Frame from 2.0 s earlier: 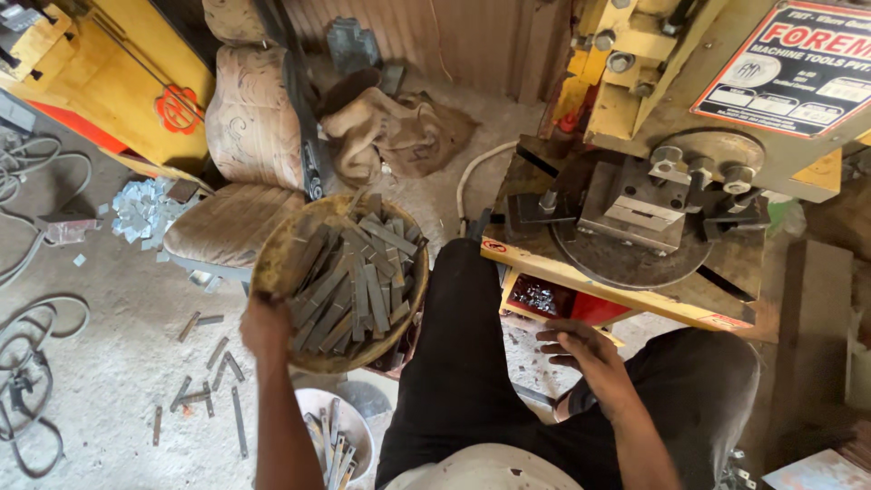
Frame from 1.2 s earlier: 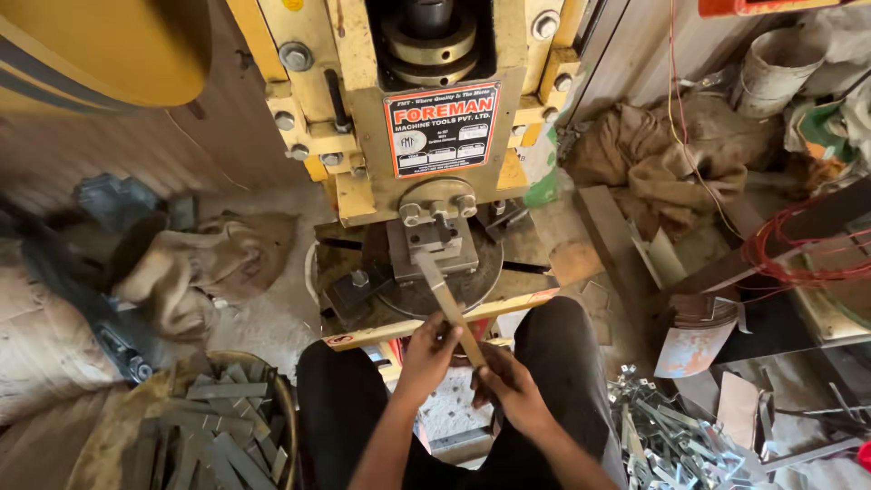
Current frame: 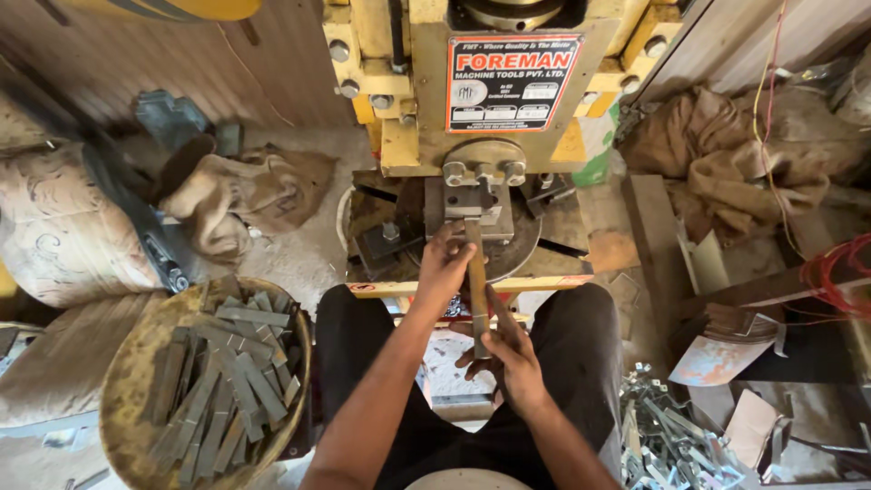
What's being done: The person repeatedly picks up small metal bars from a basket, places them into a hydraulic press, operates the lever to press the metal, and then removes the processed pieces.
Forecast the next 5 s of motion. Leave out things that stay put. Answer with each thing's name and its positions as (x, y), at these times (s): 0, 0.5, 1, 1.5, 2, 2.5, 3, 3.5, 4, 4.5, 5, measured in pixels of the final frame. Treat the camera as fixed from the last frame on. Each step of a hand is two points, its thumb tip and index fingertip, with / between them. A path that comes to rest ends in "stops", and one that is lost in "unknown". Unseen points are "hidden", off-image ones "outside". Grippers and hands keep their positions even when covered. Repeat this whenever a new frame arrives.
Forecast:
long flat metal strip: (478, 289) (477, 282) (480, 283) (487, 325) (483, 283) (473, 282) (475, 279) (475, 278) (346, 377) hidden hidden
left hand: (473, 245)/(468, 224) (472, 240)/(466, 222) (479, 258)/(470, 230) (487, 286)/(478, 286) (476, 249)/(472, 255) (470, 230)/(469, 230) (470, 227)/(471, 227) (470, 226)/(470, 227) (350, 361)/(339, 345) (191, 475)/(187, 472) (175, 408)/(142, 403)
right hand: (484, 333)/(487, 289) (489, 326)/(485, 288) (488, 326)/(474, 316) (514, 318)/(496, 304) (497, 322)/(492, 290) (480, 336)/(484, 294) (484, 329)/(486, 290) (480, 331)/(475, 293) (439, 387)/(426, 372) (419, 382)/(406, 370) (455, 366)/(445, 354)

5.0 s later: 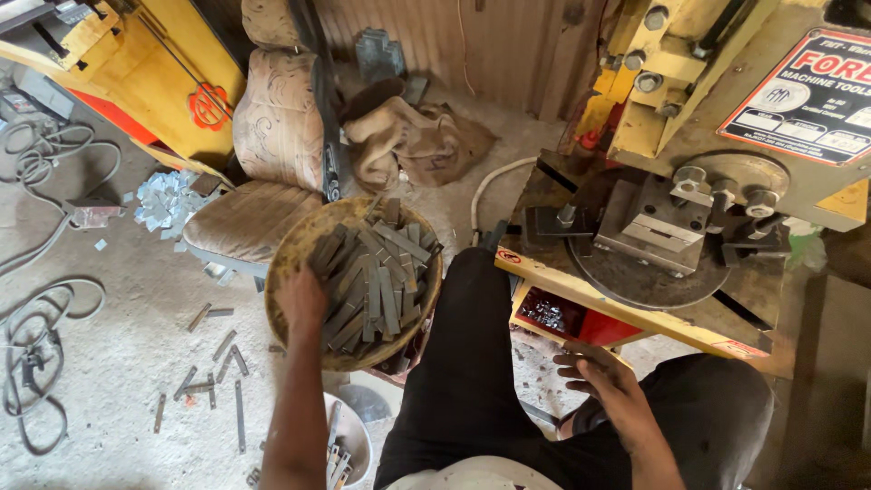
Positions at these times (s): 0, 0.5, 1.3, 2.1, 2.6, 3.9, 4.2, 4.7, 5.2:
long flat metal strip: hidden (415, 297) (641, 299) (630, 299) (635, 307) (628, 293) (627, 302) (628, 300) (617, 303)
left hand: (322, 281)/(303, 265) (415, 282)/(416, 272) (645, 287)/(641, 288) (650, 245)/(647, 246) (655, 243)/(644, 254) (644, 257)/(636, 245) (649, 252)/(640, 243) (645, 253)/(642, 245) (639, 264)/(637, 261)
right hand: (580, 361)/(568, 347) (576, 358)/(569, 341) (636, 332)/(644, 307) (630, 332)/(648, 298) (640, 330)/(651, 298) (622, 349)/(636, 314) (625, 348)/(638, 314) (628, 348)/(639, 314) (610, 349)/(605, 325)

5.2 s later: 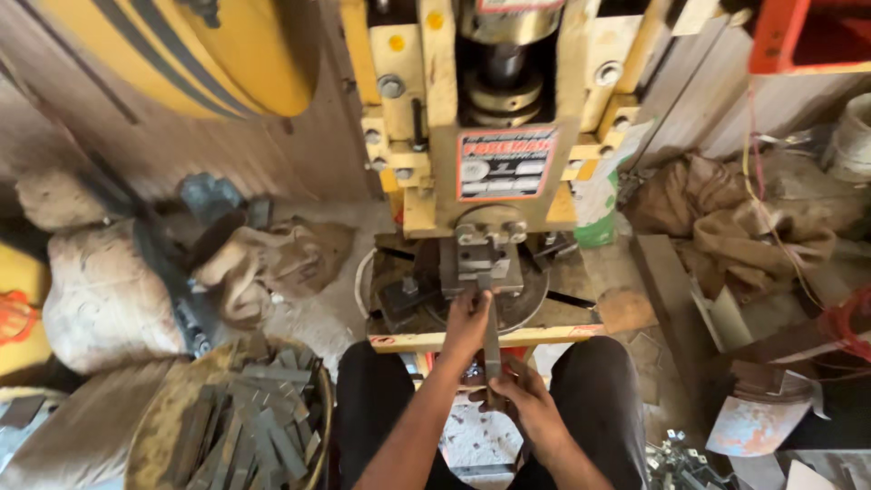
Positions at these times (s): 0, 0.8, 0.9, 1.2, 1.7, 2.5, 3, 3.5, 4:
short flat metal strip: hidden hidden hidden (260, 382) (366, 367) (500, 304) (491, 296) stops
left hand: (491, 297)/(491, 294) outside (250, 469)/(234, 485) (282, 385)/(244, 398) (362, 361)/(355, 351) (500, 318)/(499, 307) (488, 284)/(491, 289) (488, 282)/(492, 285) (492, 287)/(491, 285)
right hand: (498, 382)/(490, 360) (444, 420)/(430, 418) (444, 422)/(430, 419) (471, 416)/(456, 412) (467, 405)/(456, 389) (509, 339)/(512, 322) (493, 310)/(499, 287) (493, 308)/(499, 284) (495, 310)/(496, 302)

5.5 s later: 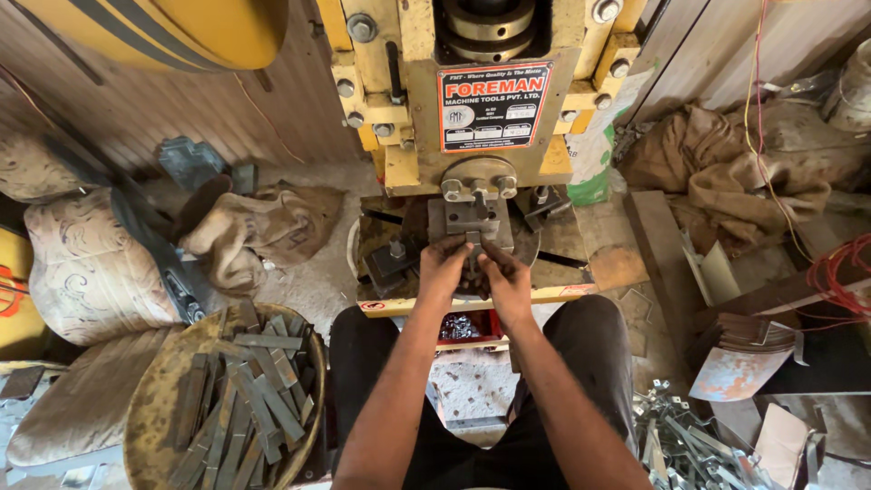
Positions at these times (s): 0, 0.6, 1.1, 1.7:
short flat metal strip: (474, 255) (472, 254) (448, 300) outside
left hand: (471, 245)/(473, 241) (471, 243)/(474, 243) (445, 314)/(444, 306) (210, 462)/(214, 457)
right hand: (482, 258)/(480, 242) (483, 256)/(481, 241) (460, 324)/(458, 306) (409, 381)/(401, 371)

